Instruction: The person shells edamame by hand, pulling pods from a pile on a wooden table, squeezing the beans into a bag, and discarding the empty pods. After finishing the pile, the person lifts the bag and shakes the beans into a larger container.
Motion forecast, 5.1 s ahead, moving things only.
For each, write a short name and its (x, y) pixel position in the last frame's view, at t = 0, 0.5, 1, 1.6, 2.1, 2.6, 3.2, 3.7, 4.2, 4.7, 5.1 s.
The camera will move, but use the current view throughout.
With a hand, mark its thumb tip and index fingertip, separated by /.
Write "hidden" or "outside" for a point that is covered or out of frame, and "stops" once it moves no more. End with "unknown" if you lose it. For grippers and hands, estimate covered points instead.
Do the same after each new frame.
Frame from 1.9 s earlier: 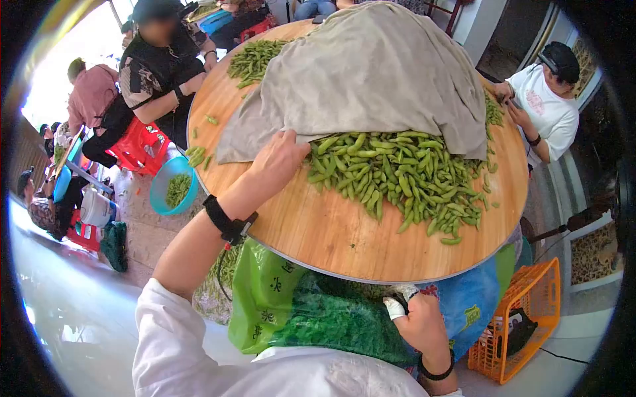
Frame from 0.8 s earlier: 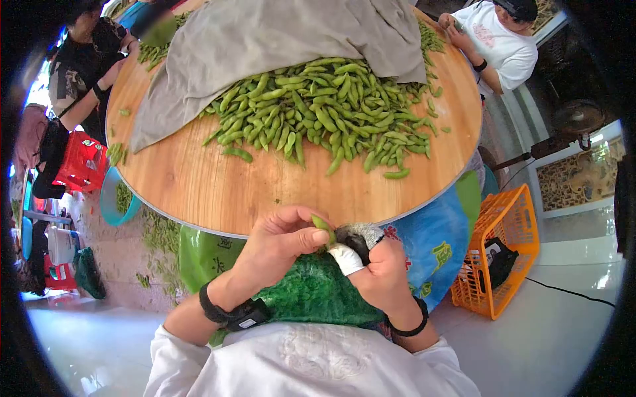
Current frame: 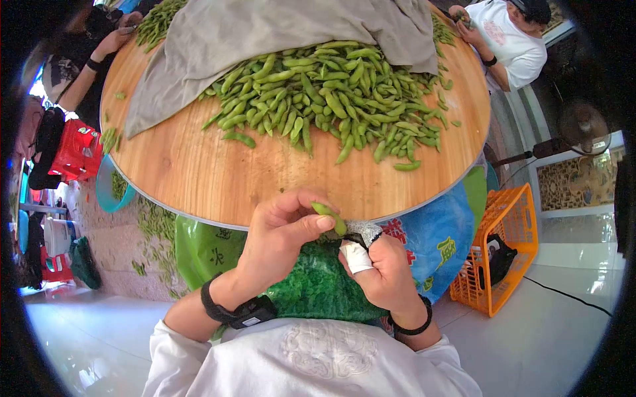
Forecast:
small black-handled knife: (356, 240) (362, 239) (370, 238) (396, 244) (397, 236) (406, 229) (386, 238) (367, 238) (363, 229) (360, 231) (372, 232)
green edamame pod: (330, 217) (333, 215) (343, 220) (359, 257) (363, 247) (368, 242) (216, 192) (117, 157) stops
green edamame pod: (212, 120) (212, 120) (212, 120) (212, 120) (212, 120) (212, 120) (212, 120) (215, 117) (339, 205) (344, 210) (353, 218)
left hand: (331, 223)/(329, 211) (341, 227)/(341, 217) (346, 232)/(352, 217) (349, 259)/(357, 243) (351, 251)/(359, 236) (346, 251)/(362, 226) (187, 211)/(190, 193) (205, 122)/(206, 113) (328, 195)/(329, 193) (332, 203)/(331, 197) (349, 224)/(352, 216)
right hand: (343, 254)/(345, 252) (350, 250)/(353, 239) (356, 247)/(352, 230) (379, 234)/(374, 244) (380, 225)/(377, 234) (393, 222)/(389, 226) (361, 244)/(365, 238) (351, 246)/(346, 236) (353, 240)/(352, 253) (346, 243)/(350, 240) (357, 242)/(351, 238)

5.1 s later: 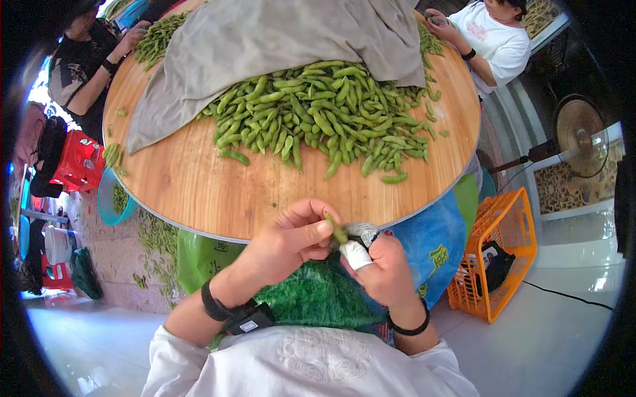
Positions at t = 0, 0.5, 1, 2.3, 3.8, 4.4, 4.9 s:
small black-handled knife: (358, 242) (367, 239) (376, 235) (367, 245) (352, 254) (347, 246) (347, 252)
green edamame pod: (336, 229) (342, 230) (351, 247) (339, 255) (139, 187) stops
curved green edamame pod: (235, 156) (235, 156) (235, 156) (235, 156) (295, 218) (310, 221) (317, 237)
left hand: (332, 235)/(336, 227) (337, 235)/(344, 217) (339, 247)/(334, 235) (328, 261)/(331, 257) (276, 220)/(280, 212) (306, 221)/(309, 210) (317, 239)/(317, 227)
right hand: (343, 252)/(338, 248) (353, 248)/(344, 244) (358, 237)/(358, 246) (345, 247)/(349, 255) (326, 258)/(332, 229) (339, 260)/(336, 264) (341, 262)/(335, 255)

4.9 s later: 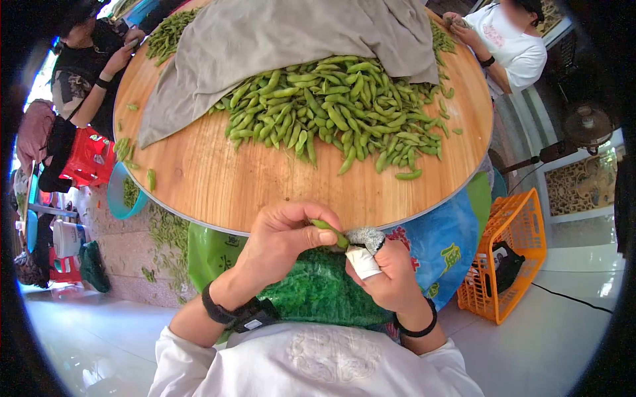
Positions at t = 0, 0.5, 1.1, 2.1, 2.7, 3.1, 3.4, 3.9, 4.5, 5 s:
small black-handled knife: (361, 247) (365, 240) (380, 242) (387, 233) (387, 247) (392, 245) (391, 243) (407, 234) (395, 243) (391, 243)
curved green edamame pod: (330, 232) (353, 212) (355, 229) (352, 244) (357, 267) (362, 261) (365, 268) (371, 249) (185, 194) (160, 184)
slender green edamame pod: (347, 162) (347, 162) (347, 162) (347, 162) (347, 162) (347, 162) (347, 162) (347, 162) (347, 162) (363, 155)
left hand: (331, 234)/(331, 221) (351, 233)/(345, 223) (345, 244)/(343, 237) (346, 242)/(348, 235) (349, 258)/(357, 251) (347, 259)/(354, 248) (354, 272)/(357, 258) (332, 283)/(335, 272) (170, 201)/(179, 170) (343, 173)/(354, 165)
right hand: (354, 257)/(348, 250) (356, 253)/(357, 236) (360, 243)/(364, 234) (367, 245)/(364, 237) (373, 248)/(361, 250) (382, 242)/(373, 247) (377, 240)/(374, 246) (390, 242)/(391, 242) (374, 251)/(375, 243) (373, 251)/(369, 242)

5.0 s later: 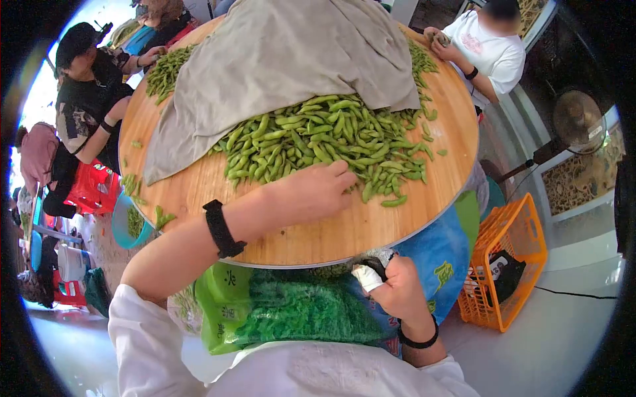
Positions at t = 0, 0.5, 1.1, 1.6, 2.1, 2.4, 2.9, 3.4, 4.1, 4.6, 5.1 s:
small black-handled knife: (376, 267) (365, 252) (370, 264) (366, 263) (388, 249) (384, 255) (377, 262) (380, 252) (385, 255) (369, 265) (361, 263)
slender green edamame pod: (349, 187) (347, 231) (344, 252) (351, 239) (354, 252) (347, 272) (358, 284) (351, 266) (362, 265) (284, 261) (149, 222)
left hand: (331, 206)/(340, 197) (341, 225)/(340, 220) (336, 243)/(339, 237) (357, 255)/(355, 249) (345, 257)/(344, 257) (344, 267)/(344, 269) (349, 277)/(355, 268) (342, 272)/(332, 263) (338, 285)/(343, 269) (270, 272)/(268, 262) (192, 212)/(199, 196)
right hand: (359, 275)/(356, 267) (354, 260)/(358, 263) (364, 269)/(354, 269) (359, 266)/(359, 257) (361, 255)/(369, 246) (364, 259)/(365, 263) (364, 260)/(361, 266) (361, 252)/(361, 258) (368, 246)/(370, 261) (349, 270)/(348, 258) (330, 303)/(315, 281)

